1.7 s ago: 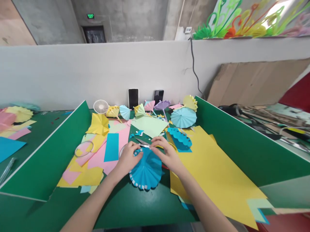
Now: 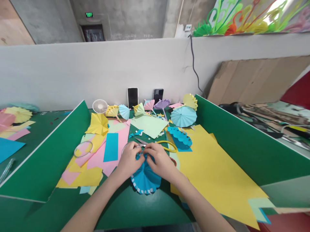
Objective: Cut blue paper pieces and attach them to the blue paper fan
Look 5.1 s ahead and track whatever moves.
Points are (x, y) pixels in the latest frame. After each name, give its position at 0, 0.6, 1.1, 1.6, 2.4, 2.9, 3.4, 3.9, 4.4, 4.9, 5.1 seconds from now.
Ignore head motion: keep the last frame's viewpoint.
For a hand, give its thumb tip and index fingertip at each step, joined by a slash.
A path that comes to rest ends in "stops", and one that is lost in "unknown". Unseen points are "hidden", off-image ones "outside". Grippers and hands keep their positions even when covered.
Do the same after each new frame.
white tape roll: (127, 152) hidden hidden (130, 149) (129, 153) (127, 151) (129, 153) (129, 153) (119, 146) (124, 150) (126, 152)
left hand: (141, 154)/(143, 155) (140, 151)/(140, 154) (139, 150)/(140, 151) (136, 141)/(136, 135) (132, 138)/(133, 138) (130, 139)/(125, 126) (135, 142)/(128, 126) (135, 143)/(128, 127) (123, 134)/(121, 126) (142, 148)/(142, 135) (143, 151)/(146, 139)
right hand: (148, 155)/(142, 155) (151, 147)/(147, 143) (149, 153)/(144, 150) (148, 153)/(143, 154) (156, 153)/(157, 146) (149, 158)/(156, 152) (149, 158)/(156, 154) (148, 159)/(156, 154) (153, 151)/(158, 144) (151, 147)/(148, 148) (149, 150)/(147, 152)

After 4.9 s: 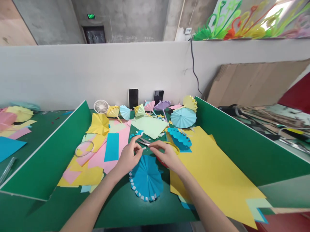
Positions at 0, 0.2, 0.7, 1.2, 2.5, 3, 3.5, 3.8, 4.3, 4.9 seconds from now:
blue pleated paper fan with white tabs: (146, 178) (146, 178) (146, 178) (143, 180) (150, 169) (151, 168) (149, 166) (148, 167) (151, 169) (145, 173)
left hand: (142, 148)/(143, 135) (144, 151)/(147, 139) (143, 153)/(148, 142) (142, 149)/(141, 147) (144, 156)/(147, 154) (146, 155)/(146, 154) (144, 154)/(146, 155) (144, 154)/(146, 156) (144, 148)/(144, 145) (133, 140)/(135, 141)
right hand: (152, 147)/(149, 148) (149, 150)/(148, 152) (150, 150)/(148, 152) (150, 159)/(147, 147) (150, 150)/(148, 153) (149, 151)/(147, 153) (147, 152)/(145, 153) (148, 151)/(147, 153) (149, 152)/(149, 153) (160, 149)/(161, 145)

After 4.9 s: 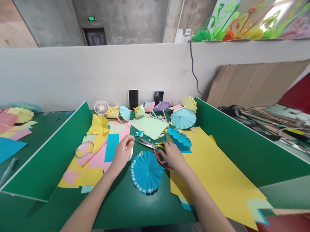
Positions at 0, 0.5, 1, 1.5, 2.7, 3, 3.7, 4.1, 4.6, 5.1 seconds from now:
left hand: (133, 141)/(135, 141) (132, 139)/(132, 135) (132, 140)/(128, 128) (137, 145)/(132, 130) (135, 143)/(131, 129) (142, 152)/(144, 134) (139, 146)/(142, 135) (144, 158)/(142, 154) (142, 157)/(143, 157) (145, 157)/(145, 157)
right hand: (160, 150)/(161, 145) (160, 153)/(162, 148) (152, 158)/(159, 151) (151, 158)/(161, 153) (159, 150)/(159, 145) (148, 151)/(145, 151) (154, 145)/(154, 148) (149, 158)/(149, 151) (148, 153)/(147, 156) (147, 154)/(145, 157)

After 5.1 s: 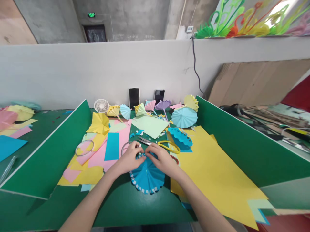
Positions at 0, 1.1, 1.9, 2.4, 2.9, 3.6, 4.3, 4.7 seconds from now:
white tape roll: (127, 151) (127, 151) (131, 151) (131, 149) (130, 146) (129, 142) (129, 142) (127, 145)
left hand: (145, 156)/(145, 156) (140, 151)/(141, 153) (134, 141)/(135, 134) (135, 141)/(137, 143) (132, 138)/(134, 134) (131, 137)/(132, 134) (126, 133)/(124, 128) (129, 135)/(125, 125)
right hand: (147, 153)/(145, 155) (150, 151)/(147, 147) (149, 151)/(146, 153) (155, 144)/(153, 147) (159, 149)/(163, 144) (158, 151)/(162, 147) (158, 151)/(162, 150) (154, 147)/(162, 143)

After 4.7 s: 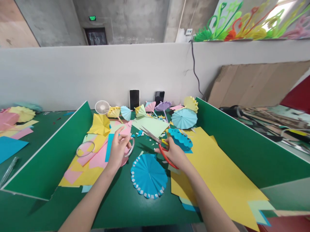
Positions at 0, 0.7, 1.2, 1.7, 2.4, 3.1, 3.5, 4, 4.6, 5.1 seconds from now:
blue pleated paper fan with white tabs: (149, 175) (149, 175) (149, 175) (149, 175) (149, 175) (149, 175) (149, 175) (149, 175) (149, 175) (150, 169)
red and yellow handled scissors: (161, 144) (156, 152) (156, 152) (155, 152) (159, 149) stops
white tape roll: (129, 146) (132, 148) (133, 151) (134, 152) hidden hidden hidden hidden hidden (129, 152)
left hand: (130, 136)/(126, 126) (137, 140)/(132, 134) (140, 143)/(138, 141) (139, 142)/(138, 143) (135, 139)/(134, 141) (145, 151)/(146, 153) (147, 149)/(147, 153) (146, 150)/(145, 138) (143, 148)/(142, 147) (142, 157)/(141, 157)
right hand: (155, 148)/(163, 144) (148, 160)/(158, 153) (149, 159)/(159, 154) (148, 158)/(160, 155) (162, 150)/(162, 144) (151, 149)/(149, 152) (151, 148)/(150, 150) (150, 149)/(148, 151) (159, 143)/(158, 146) (156, 145)/(155, 149)

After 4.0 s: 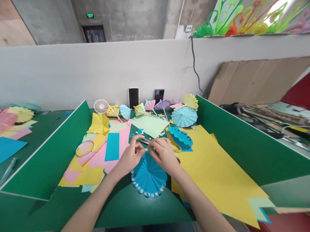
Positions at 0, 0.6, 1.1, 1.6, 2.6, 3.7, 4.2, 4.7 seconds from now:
blue pleated paper fan with white tabs: (149, 175) (149, 175) (150, 168) (150, 170) (152, 170) (153, 166) (150, 173) (150, 173)
left hand: (145, 149)/(144, 137) (142, 147)/(142, 146) (141, 156)/(141, 156) (143, 155)/(144, 156) (144, 152)/(145, 155) (141, 145)/(142, 142) (134, 140)/(135, 140) (133, 138)/(134, 138)
right hand: (149, 148)/(147, 150) (159, 141)/(157, 144) (156, 144)/(155, 148) (148, 151)/(146, 154) (147, 151)/(145, 153) (153, 151)/(149, 146) (162, 145)/(162, 142) (160, 151)/(162, 145)

